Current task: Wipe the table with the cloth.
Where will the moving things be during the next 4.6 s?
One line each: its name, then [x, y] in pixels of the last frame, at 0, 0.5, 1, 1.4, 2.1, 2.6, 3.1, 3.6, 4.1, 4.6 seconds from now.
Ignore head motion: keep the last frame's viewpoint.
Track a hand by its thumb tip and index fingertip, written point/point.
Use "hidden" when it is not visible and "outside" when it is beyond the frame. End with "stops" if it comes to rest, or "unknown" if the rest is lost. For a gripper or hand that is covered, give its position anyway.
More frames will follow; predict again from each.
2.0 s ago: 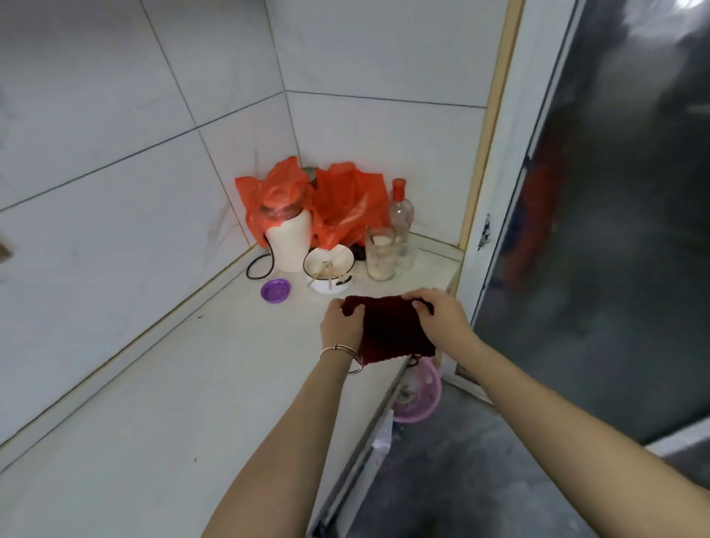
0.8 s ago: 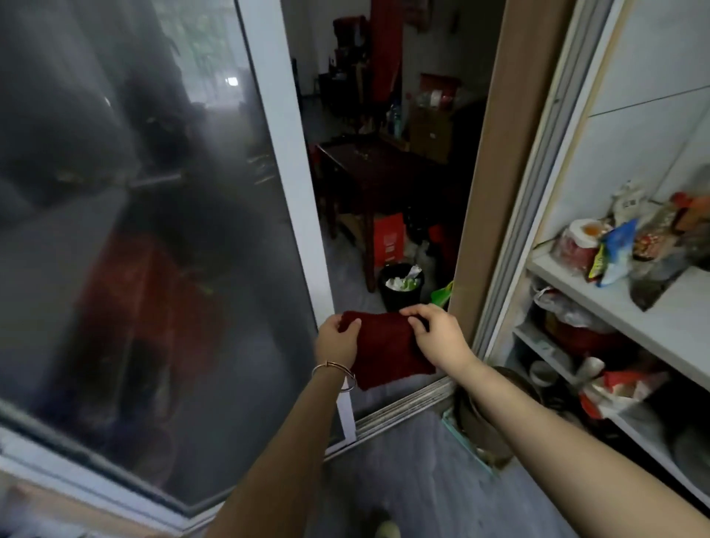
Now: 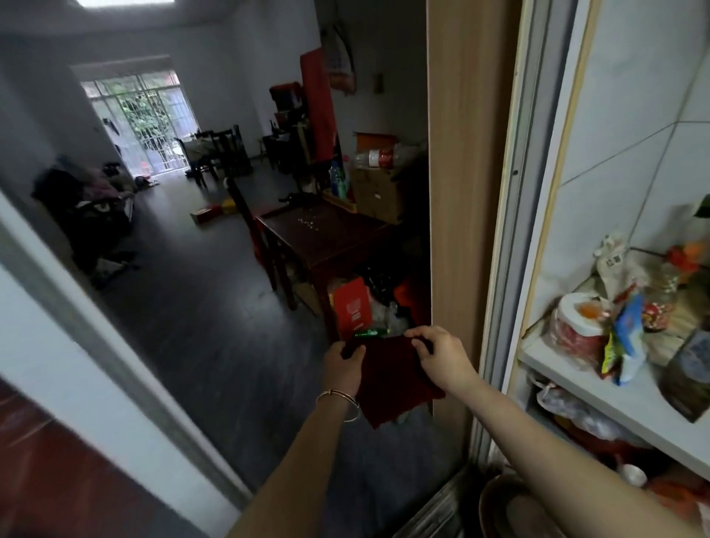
dark red cloth: [393, 377] [394, 291] [371, 267] [323, 239] [287, 229] [279, 215] [262, 213] [262, 208] [271, 194] [284, 190]
left hand: [362, 346]/[360, 351] [365, 276]/[364, 279] [348, 254]/[347, 257] [306, 234]/[305, 234] [271, 222]/[271, 223] [265, 208]/[265, 209] [253, 204]/[253, 206] [256, 200]/[255, 201] [265, 185]/[265, 187] [280, 182]/[279, 182]
right hand: [414, 341]/[405, 335] [409, 258]/[399, 255] [382, 240]/[376, 238] [332, 219]/[327, 217] [295, 212]/[291, 211] [287, 201]/[286, 202] [266, 208]/[271, 202] [271, 201]/[271, 199] [280, 190]/[281, 189] [293, 188]/[294, 188]

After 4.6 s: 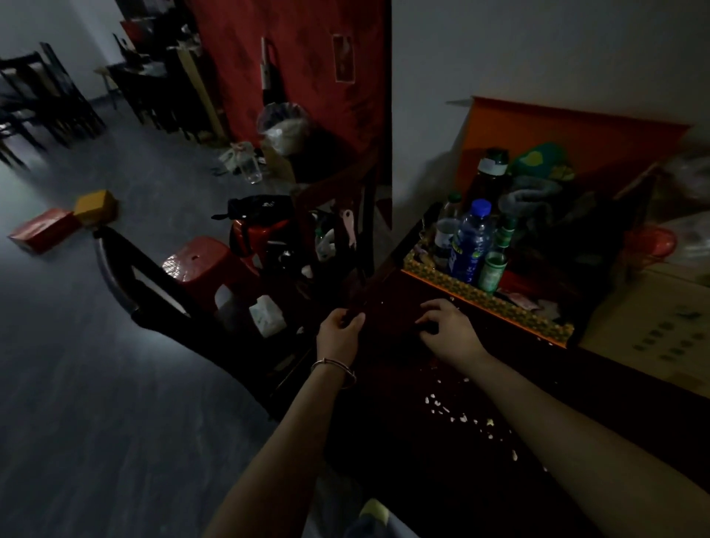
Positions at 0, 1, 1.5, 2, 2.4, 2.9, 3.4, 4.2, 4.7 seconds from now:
dark red cloth: [392, 344] [391, 286] [387, 297] [392, 335] [417, 376] [434, 340] [417, 301] [412, 295] [435, 304]
left hand: [363, 315]/[362, 316] [378, 280]/[370, 283] [372, 308]/[376, 304] [378, 339]/[383, 330] [402, 386]/[410, 376] [410, 336]/[407, 328] [397, 298]/[394, 293] [402, 301]/[402, 291] [423, 299]/[425, 289]
right hand: [421, 332]/[415, 328] [410, 280]/[407, 273] [402, 295]/[392, 285] [410, 330]/[396, 320] [435, 372]/[423, 364] [469, 339]/[446, 329] [445, 299]/[433, 283] [431, 300]/[418, 288] [454, 310]/[445, 295]

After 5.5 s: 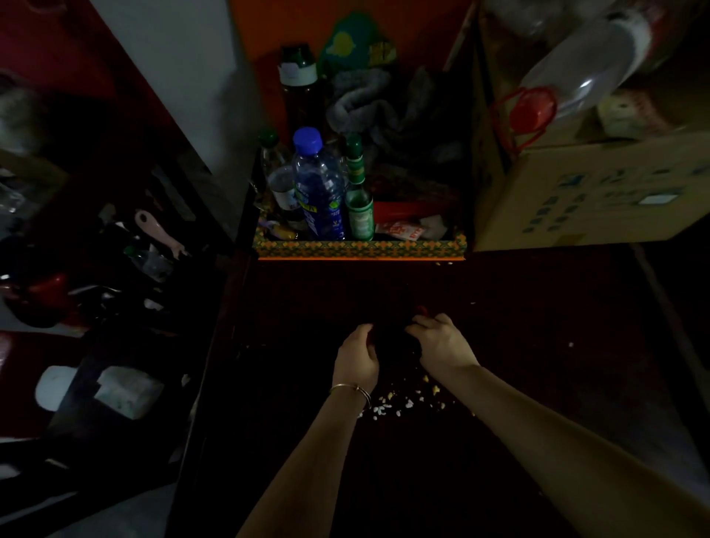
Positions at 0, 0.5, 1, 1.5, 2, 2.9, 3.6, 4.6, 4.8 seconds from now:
dark red cloth: [396, 339] [414, 321] [453, 278] [437, 273] [441, 308] [484, 297] [484, 289] [479, 331] [522, 303]
left hand: [373, 342]/[374, 322] [382, 315]/[377, 296] [422, 272]/[415, 257] [414, 269]/[420, 255] [414, 306]/[428, 297] [440, 286]/[449, 267] [456, 280]/[469, 271] [439, 311]/[456, 299] [479, 277]/[491, 262]
right hand: [419, 344]/[401, 327] [458, 307]/[428, 296] [495, 271]/[475, 251] [462, 280]/[451, 266] [458, 312]/[446, 299] [532, 294]/[505, 280] [508, 290]/[497, 275] [520, 335]/[498, 319] [575, 303]/[550, 284]

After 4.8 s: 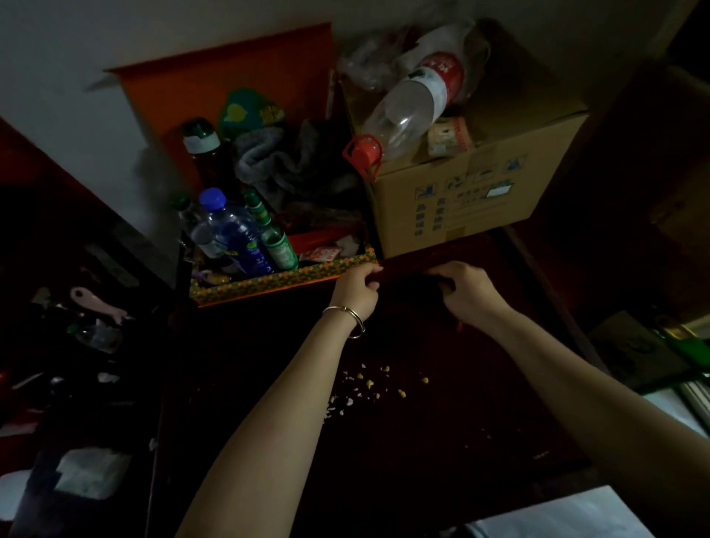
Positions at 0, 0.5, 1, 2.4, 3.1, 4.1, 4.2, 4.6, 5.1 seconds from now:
dark red cloth: [409, 293] [465, 274] [466, 297] [502, 349] [522, 403] [394, 400] [392, 397] [378, 327] [321, 316]
left hand: [373, 280]/[381, 266] [434, 267]/[444, 257] [439, 292]/[452, 283] [471, 326]/[489, 319] [480, 376]/[511, 383] [367, 379]/[391, 384] [363, 375]/[385, 382] [343, 309]/[357, 296] [288, 314]/[290, 303]
right hand: [445, 283]/[427, 273] [496, 264]/[479, 256] [488, 303]/[478, 286] [543, 364]/[531, 341] [532, 443]/[531, 411] [393, 432]/[392, 410] [396, 429]/[386, 412] [410, 334]/[399, 320] [345, 299]/[331, 294]

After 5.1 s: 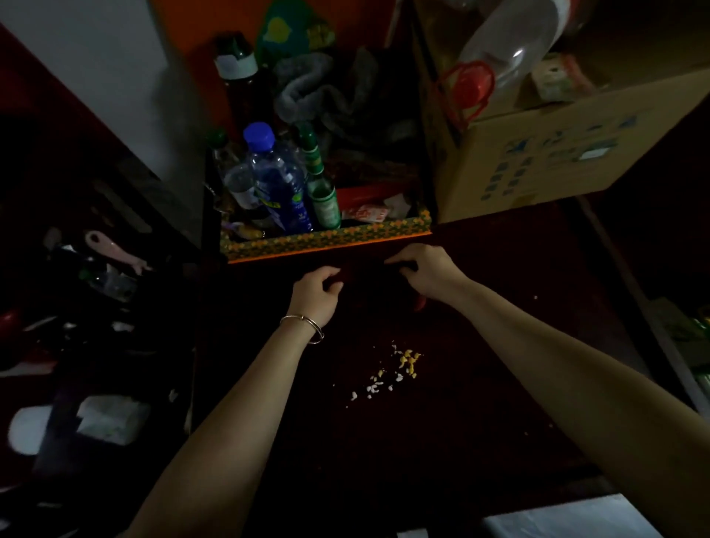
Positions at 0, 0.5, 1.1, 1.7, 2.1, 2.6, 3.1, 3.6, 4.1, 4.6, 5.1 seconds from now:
dark red cloth: [375, 284] [390, 283] [383, 336] [362, 345] [301, 364] [334, 379] [371, 390] [380, 345] [393, 387] stops
white and yellow crumbs: [392, 373] [392, 373] [388, 378] [386, 391] [386, 391] [386, 391] [406, 402] [403, 407] hidden hidden hidden
left hand: [339, 279]/[339, 267] [362, 284]/[364, 272] [350, 331]/[362, 319] [326, 349]/[328, 331] [268, 380]/[267, 365] [311, 408]/[314, 392] [354, 415]/[353, 396] [337, 350]/[331, 331] [358, 417]/[357, 396] [387, 406]/[376, 374] [401, 423]/[380, 379]
right hand: [404, 267]/[387, 261] [420, 267]/[404, 261] [413, 334]/[400, 325] [402, 329]/[380, 324] [326, 327]/[304, 331] [356, 346]/[333, 352] [397, 356]/[376, 364] [420, 314]/[394, 312] [434, 391]/[411, 383] [423, 394]/[413, 368] [421, 422]/[406, 382]

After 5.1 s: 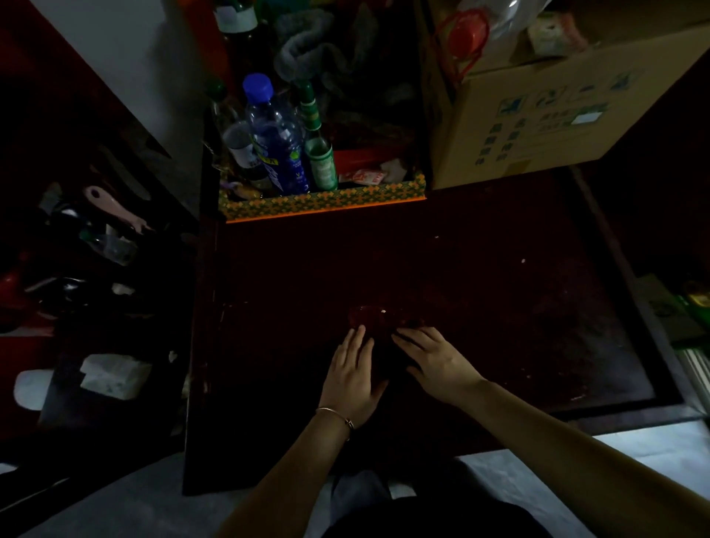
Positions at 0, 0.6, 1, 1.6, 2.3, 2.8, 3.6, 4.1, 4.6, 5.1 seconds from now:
dark red cloth: [386, 339] [386, 344] [401, 339] [402, 346] [402, 359] [410, 327] [384, 327] [378, 321] [414, 258] [390, 272]
left hand: [388, 371]/[370, 333] [380, 358]/[376, 332] [388, 329]/[378, 319] [390, 337]/[378, 332] [392, 372]/[384, 344] [390, 335]/[391, 306] [374, 339]/[368, 307] [365, 336]/[370, 300] [411, 273]/[410, 231] [381, 289]/[379, 254]
right hand: [408, 371]/[395, 335] [398, 347]/[392, 330] [406, 330]/[401, 327] [410, 336]/[417, 335] [415, 364]/[426, 342] [427, 331]/[433, 300] [393, 334]/[396, 313] [384, 336]/[383, 321] [426, 273]/[420, 255] [399, 283]/[402, 272]

